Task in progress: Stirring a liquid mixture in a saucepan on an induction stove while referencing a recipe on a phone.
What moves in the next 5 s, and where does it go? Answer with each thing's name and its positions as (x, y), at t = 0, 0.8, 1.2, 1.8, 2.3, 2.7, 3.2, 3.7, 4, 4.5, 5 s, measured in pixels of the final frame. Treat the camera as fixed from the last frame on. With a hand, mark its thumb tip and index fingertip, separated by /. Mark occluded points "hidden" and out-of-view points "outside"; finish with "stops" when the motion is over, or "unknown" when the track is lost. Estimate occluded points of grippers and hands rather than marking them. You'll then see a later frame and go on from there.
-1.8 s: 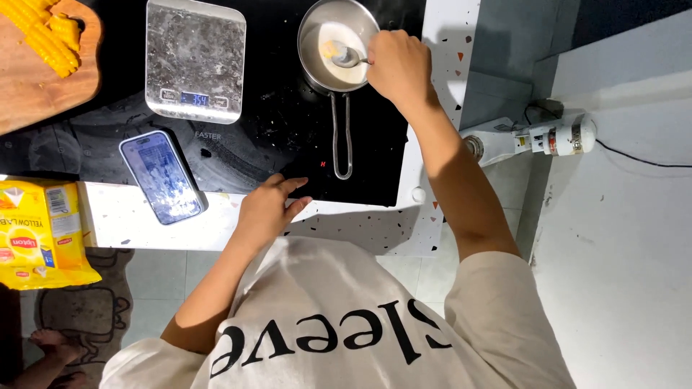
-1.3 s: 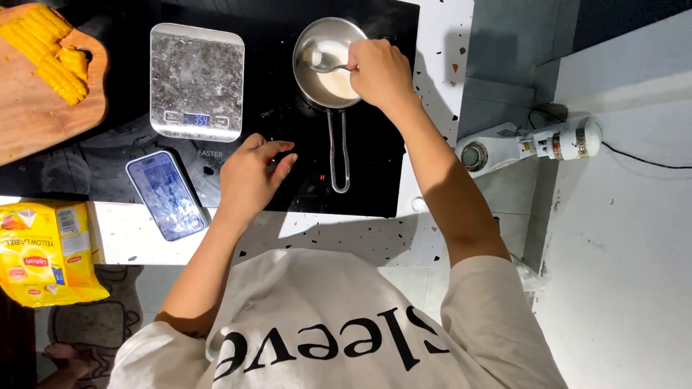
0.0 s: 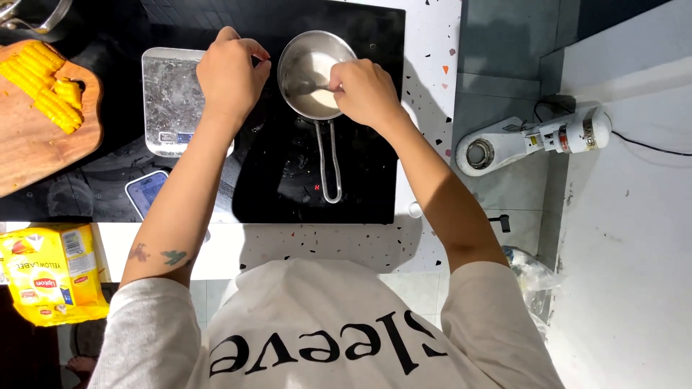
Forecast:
metal spoon: (318, 86) (334, 82) (326, 86) (330, 87) (325, 91) (325, 89) (328, 91) (341, 73) (319, 96) (312, 95) (313, 95)
yellow and white tea bag tag on string: hidden (311, 74) (290, 76) (283, 81) (283, 75) (282, 70) (282, 64) (278, 78) (270, 73) (267, 72) (244, 41)
left hand: (265, 63)/(266, 60) (268, 71)/(263, 71) (271, 74)/(264, 76) (282, 78)/(271, 81) (280, 78)/(280, 78) (278, 74)/(274, 75) (278, 59)/(272, 61) (273, 73)/(269, 76) (262, 70)/(257, 72) (258, 70)/(253, 74) (235, 35)/(229, 39)
right hand: (347, 91)/(335, 90) (356, 90)/(347, 90) (351, 95)/(347, 92) (357, 95)/(351, 93) (349, 98)/(344, 96) (349, 95)/(344, 97) (355, 93)/(343, 95) (377, 87)/(366, 91) (345, 100)/(335, 103) stops

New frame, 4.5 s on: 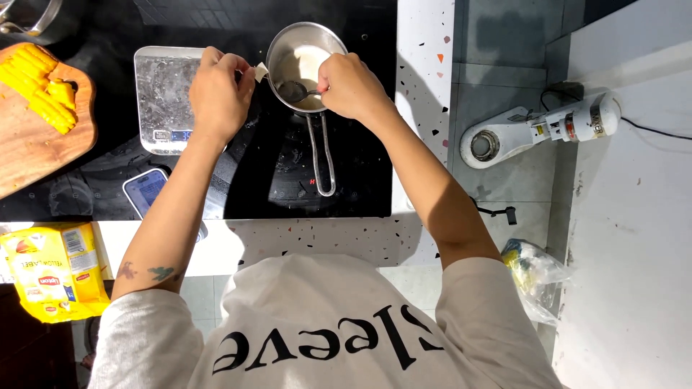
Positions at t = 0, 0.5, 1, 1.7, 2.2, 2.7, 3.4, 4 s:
yellow and white tea bag tag on string: (261, 71) (234, 41) (251, 55) (246, 61) (211, 85) (219, 87) (231, 129) (231, 114)
left hand: (251, 69)/(245, 73) (223, 34)/(218, 39) (236, 53)/(232, 54) (234, 57)/(225, 57) (200, 84)/(193, 87) (217, 89)/(207, 79) (228, 128)/(215, 93) (214, 115)/(219, 110)

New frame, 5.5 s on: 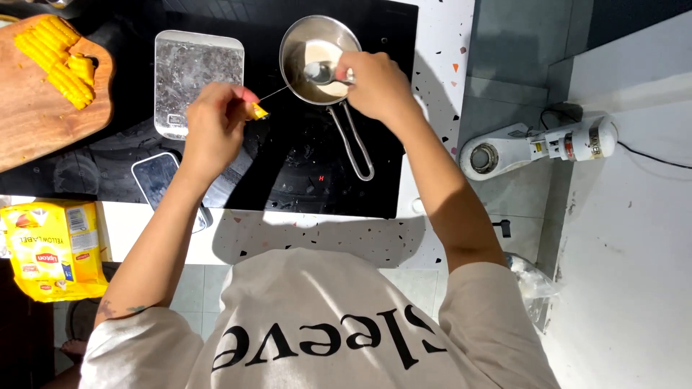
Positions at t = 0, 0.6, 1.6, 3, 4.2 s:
metal spoon: (328, 75) (315, 52) (316, 42) (291, 54) (356, 91)
yellow and white tea bag tag on string: (258, 111) (315, 104) (307, 102) (302, 99) hidden
left hand: (242, 103)/(252, 105) (309, 95)/(310, 94) (294, 97)/(296, 96) (301, 101)/(303, 101) (278, 222)/(274, 222)
right hand: (359, 89)/(339, 84) (322, 108)/(317, 88) (316, 96)/(314, 98) (310, 101)/(309, 100) (390, 91)/(376, 91)

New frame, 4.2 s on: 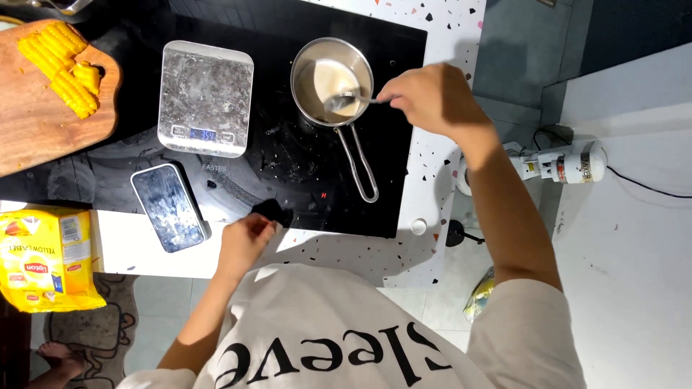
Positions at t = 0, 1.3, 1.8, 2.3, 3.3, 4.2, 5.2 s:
metal spoon: (359, 99) (347, 93) (350, 83) (354, 74) (359, 70) (338, 77) (344, 74)
left hand: (273, 226)/(269, 226) (260, 250)/(255, 244) (248, 248)/(249, 235) (229, 243)/(229, 231) (220, 241)/(218, 235) (216, 239)/(219, 229) (220, 235)/(223, 226)
right hand: (393, 102)/(379, 101) (371, 97)/(377, 109) (384, 89)/(369, 93) (386, 80)/(373, 79) (383, 78)/(379, 76) (375, 82)/(360, 89) (373, 80)/(361, 83)

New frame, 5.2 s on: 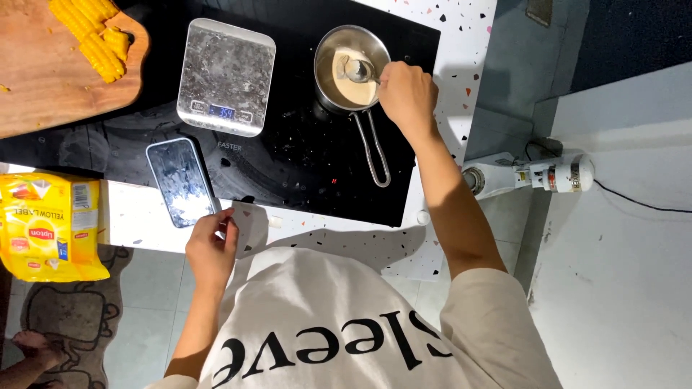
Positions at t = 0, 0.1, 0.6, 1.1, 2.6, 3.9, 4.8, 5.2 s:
left hand: (228, 221)/(231, 212) (228, 221)/(231, 212) (229, 221)/(231, 212) (233, 221)/(236, 212) (241, 218)/(245, 209) stops
right hand: (393, 82)/(381, 84) (389, 84)/(379, 86) (392, 78)/(377, 80) (391, 84)/(377, 87) (393, 78)/(378, 73) (381, 81)/(375, 81) (388, 87)/(374, 89) (393, 94)/(383, 99)

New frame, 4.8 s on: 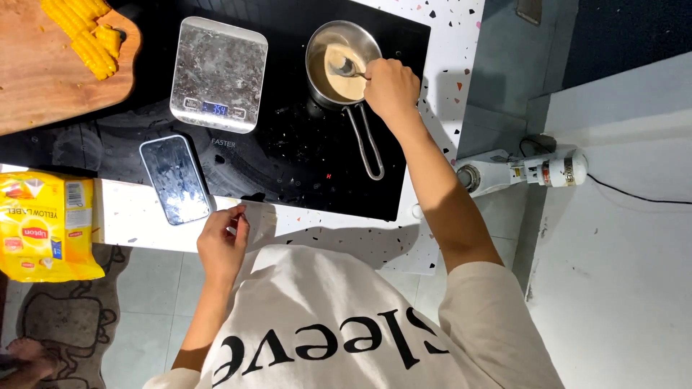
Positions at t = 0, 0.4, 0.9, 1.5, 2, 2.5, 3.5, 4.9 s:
metal spoon: (353, 71) (357, 84) (362, 72) (358, 64) (356, 66) (359, 65) (342, 69) (352, 69)
right hand: (384, 85)/(370, 86) (389, 92)/(379, 97) (390, 85)/(384, 92) (387, 80)/(380, 89) (390, 79)/(376, 85) (392, 82)/(382, 84) (374, 84)/(360, 85) (385, 84)/(367, 83)

